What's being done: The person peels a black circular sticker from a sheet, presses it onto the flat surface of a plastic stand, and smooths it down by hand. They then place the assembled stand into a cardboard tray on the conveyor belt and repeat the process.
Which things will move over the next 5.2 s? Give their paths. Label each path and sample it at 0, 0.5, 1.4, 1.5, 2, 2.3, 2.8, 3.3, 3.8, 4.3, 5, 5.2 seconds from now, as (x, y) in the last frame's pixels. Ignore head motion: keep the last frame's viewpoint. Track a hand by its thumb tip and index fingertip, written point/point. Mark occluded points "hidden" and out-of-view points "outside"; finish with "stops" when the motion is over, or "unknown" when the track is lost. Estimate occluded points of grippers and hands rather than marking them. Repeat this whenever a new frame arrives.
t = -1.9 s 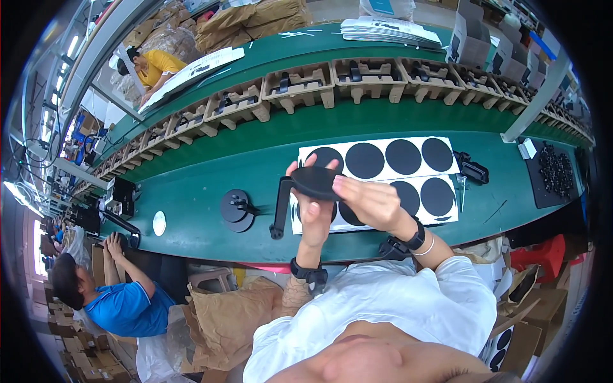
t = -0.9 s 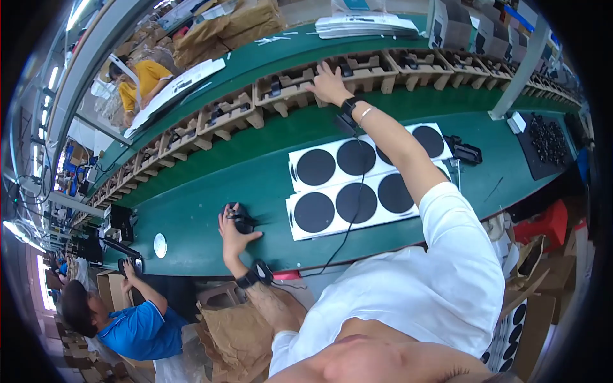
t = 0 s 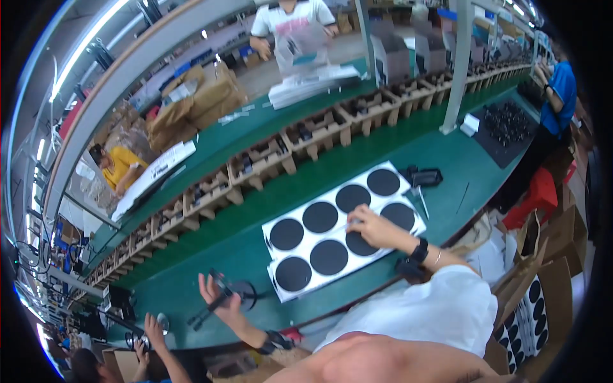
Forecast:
black plastic stand with round plate: (219, 293) (305, 256) (282, 266) (282, 268) (276, 273) (284, 270) (292, 270) (285, 273) (288, 258) (282, 227) (246, 167) (249, 166)
black circular sticker: (363, 238) (369, 242) (295, 269) (289, 272) (274, 279) (282, 277) (290, 275) (283, 287) (291, 261) hidden hidden hidden
left hand: (237, 292)/(205, 274) (319, 263)/(303, 240) (244, 281)/(269, 232) (247, 284)/(269, 235) (239, 290)/(262, 240) (259, 285)/(270, 235) (299, 285)/(274, 237) (287, 291)/(267, 248) (302, 265)/(289, 248) (303, 264)/(297, 257) (301, 278)/(298, 275) (300, 277)/(298, 273)
right hand: (364, 233)/(353, 231) (370, 229)/(362, 227) (326, 246)/(335, 239) (321, 252)/(330, 244) (311, 258)/(320, 251) (318, 255)/(327, 248) (315, 250)/(319, 241) (307, 252)/(310, 228) (316, 259)/(312, 248) (303, 220)/(300, 208) (250, 149)/(250, 148) (249, 174)/(257, 164)

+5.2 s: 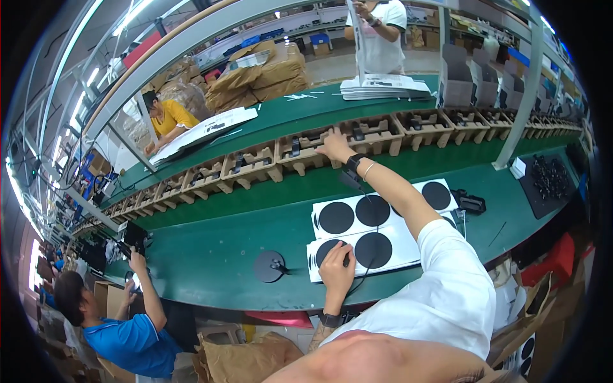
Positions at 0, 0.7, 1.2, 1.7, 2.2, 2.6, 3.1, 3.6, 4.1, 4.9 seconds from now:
black plastic stand with round plate: (270, 266) (270, 266) (270, 266) (270, 266) (277, 259) (317, 248) (321, 246) (320, 248) (315, 255) (317, 280)
black circular sticker: hidden (439, 233) (443, 228) (493, 229) (377, 225) (330, 245) (334, 244) (332, 247) (327, 248) (340, 259)
left hand: (351, 252)/(350, 248) (358, 248)/(358, 243) (361, 241)/(361, 236) (285, 273)/(255, 261) (274, 263)/(262, 237) (282, 253)/(303, 219) (285, 251)/(307, 217) (294, 257)/(306, 219) (322, 266)/(306, 233) (323, 284)/(305, 261)
right hand: (319, 148)/(328, 141) (445, 229)/(436, 224) (452, 215)/(450, 212) (499, 222)/(496, 211) (392, 229)/(399, 223) (351, 238)/(356, 235) (354, 239)/(357, 235) (349, 243)/(355, 239) (335, 244)/(341, 243) (347, 278)/(342, 271)

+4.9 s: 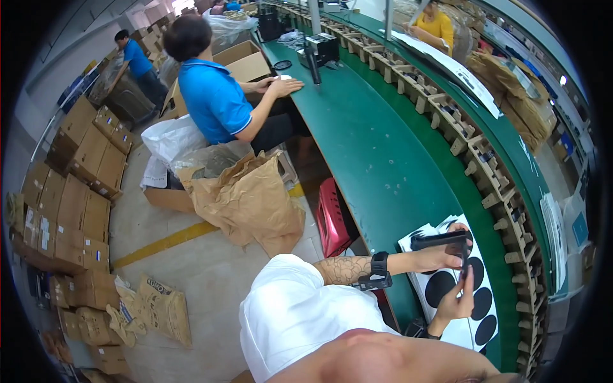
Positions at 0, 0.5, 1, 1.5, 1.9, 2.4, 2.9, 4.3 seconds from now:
black plastic stand with round plate: (458, 249) (486, 229) (530, 176) (514, 184) hidden hidden hidden hidden
black plastic stand with round plate: hidden hidden (429, 194) (429, 194) (429, 194) (429, 194) (412, 184) (456, 189)
black circular sticker: (466, 259) (490, 233) hidden hidden hidden hidden hidden hidden
black circular sticker: (441, 289) (441, 289) (441, 289) (441, 289) (437, 268) (435, 272) (466, 278) (436, 215)
left hand: (458, 256)/(469, 230) (473, 230)/(476, 225) (464, 248)/(474, 232) (462, 239)/(470, 227) (457, 230)/(465, 222) (455, 224)/(462, 218) (404, 198)/(419, 176) (451, 162)/(472, 167)
right hand: (464, 274)/(472, 267) (492, 247)/(504, 242) (527, 178)/(533, 177) (504, 193)/(510, 192) (463, 256)/(462, 248) (466, 255)/(468, 252) (487, 272)/(492, 272) (468, 216)/(473, 222)

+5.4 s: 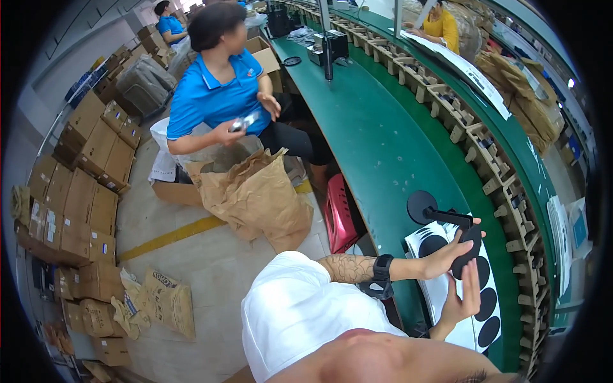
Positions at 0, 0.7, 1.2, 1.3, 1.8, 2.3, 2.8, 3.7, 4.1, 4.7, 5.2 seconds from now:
black plastic stand with round plate: (463, 241) (553, 213) (555, 231) (550, 233) (550, 241) hidden hidden hidden hidden hidden hidden
black plastic stand with round plate: (422, 207) (422, 207) (422, 207) (422, 207) (422, 207) (422, 207) (422, 207) (453, 246) (459, 240) (474, 278) (483, 288)
black circular sticker: (466, 252) (554, 216) hidden hidden hidden hidden hidden hidden hidden hidden hidden
black circular sticker: (433, 249) (433, 249) (433, 249) (433, 249) (433, 249) (428, 277) (437, 292) (476, 288) (483, 282) (457, 279) (456, 282)
left hand: (469, 244)/(480, 226) (499, 287)/(507, 273) (502, 325)/(509, 316) (502, 325)/(509, 316) (501, 323)/(507, 315) (489, 317)/(507, 282) (482, 322)/(498, 289) (483, 282)/(495, 256) (489, 274)/(497, 253) (538, 286)/(545, 282) (541, 291)/(546, 286)
right hand: (466, 272)/(477, 266) (555, 223)/(560, 221) (557, 233)/(558, 232) (555, 232)/(556, 233) (537, 253)/(544, 247) (501, 303)/(504, 293) (500, 307)/(504, 298) (521, 322)/(525, 321) (520, 328)/(524, 328) (534, 327)/(537, 324) (533, 329)/(535, 326)

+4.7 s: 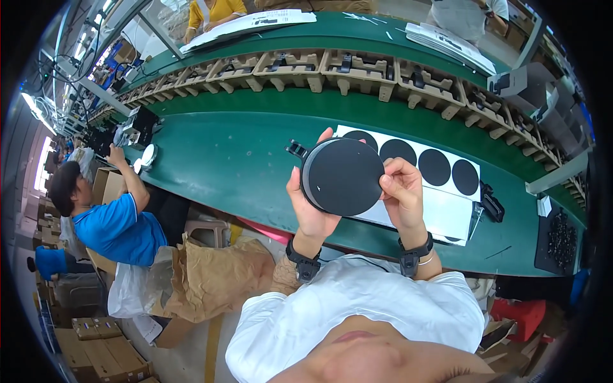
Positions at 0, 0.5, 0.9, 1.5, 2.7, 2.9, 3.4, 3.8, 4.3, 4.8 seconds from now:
black plastic stand with round plate: (332, 175) (341, 176) (343, 177) (335, 172) (330, 60) (336, 65) hidden hidden hidden hidden
black plastic stand with round plate: hidden hidden hidden hidden (182, 155) (182, 155) (237, 138) (379, 127) (363, 121) (352, 124)
black circular sticker: (347, 177) (349, 179) (348, 180) (334, 174) hidden hidden hidden hidden hidden hidden
black circular sticker: (434, 167) (434, 167) (434, 167) (434, 167) (434, 167) (434, 167) (434, 167) (423, 160) (416, 162) (417, 161)
left hand: (291, 164)/(326, 133) (300, 163)/(338, 132) (311, 174)/(345, 132) (297, 171)/(333, 132) (277, 196)/(270, 191) (225, 165)/(206, 162) (243, 147)/(242, 139) (346, 146)/(354, 133) (323, 124)/(335, 118) (313, 126)/(327, 118)
right hand: (382, 182)/(383, 174) (384, 184)/(385, 177) (381, 183)/(386, 179) (382, 159)/(387, 148) (331, 56)/(336, 57) (330, 75)/(342, 70) (417, 122)/(408, 113) (439, 156)/(425, 142) (428, 155)/(418, 144) (424, 153)/(418, 144)

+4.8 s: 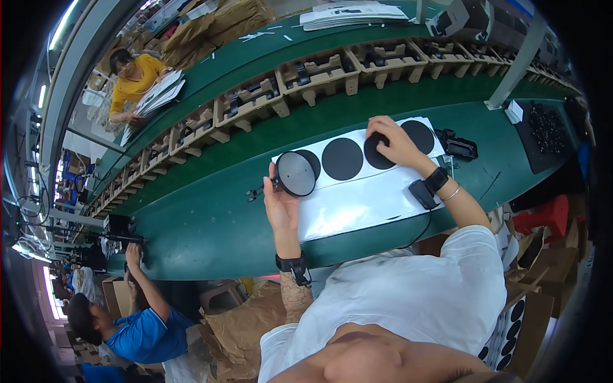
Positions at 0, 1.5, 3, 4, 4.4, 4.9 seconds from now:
black plastic stand with round plate: (293, 174) (237, 248) (183, 139) hidden hidden hidden
black circular sticker: (379, 151) (295, 211) (202, 125) hidden hidden hidden
white sticker backing sheet: (367, 201) (367, 201) (367, 201) (367, 201) (343, 188) (525, 184)
left hand: (262, 180)/(272, 162) (238, 230)/(261, 194) (257, 224)/(250, 193) (306, 287)/(285, 267) (323, 272)/(273, 226) (385, 197)/(370, 176)
right hand: (382, 145)/(372, 139) (322, 207)/(330, 203) (211, 121)/(208, 108) (259, 169)/(243, 153) (369, 251)/(368, 208) (513, 208)/(526, 208)

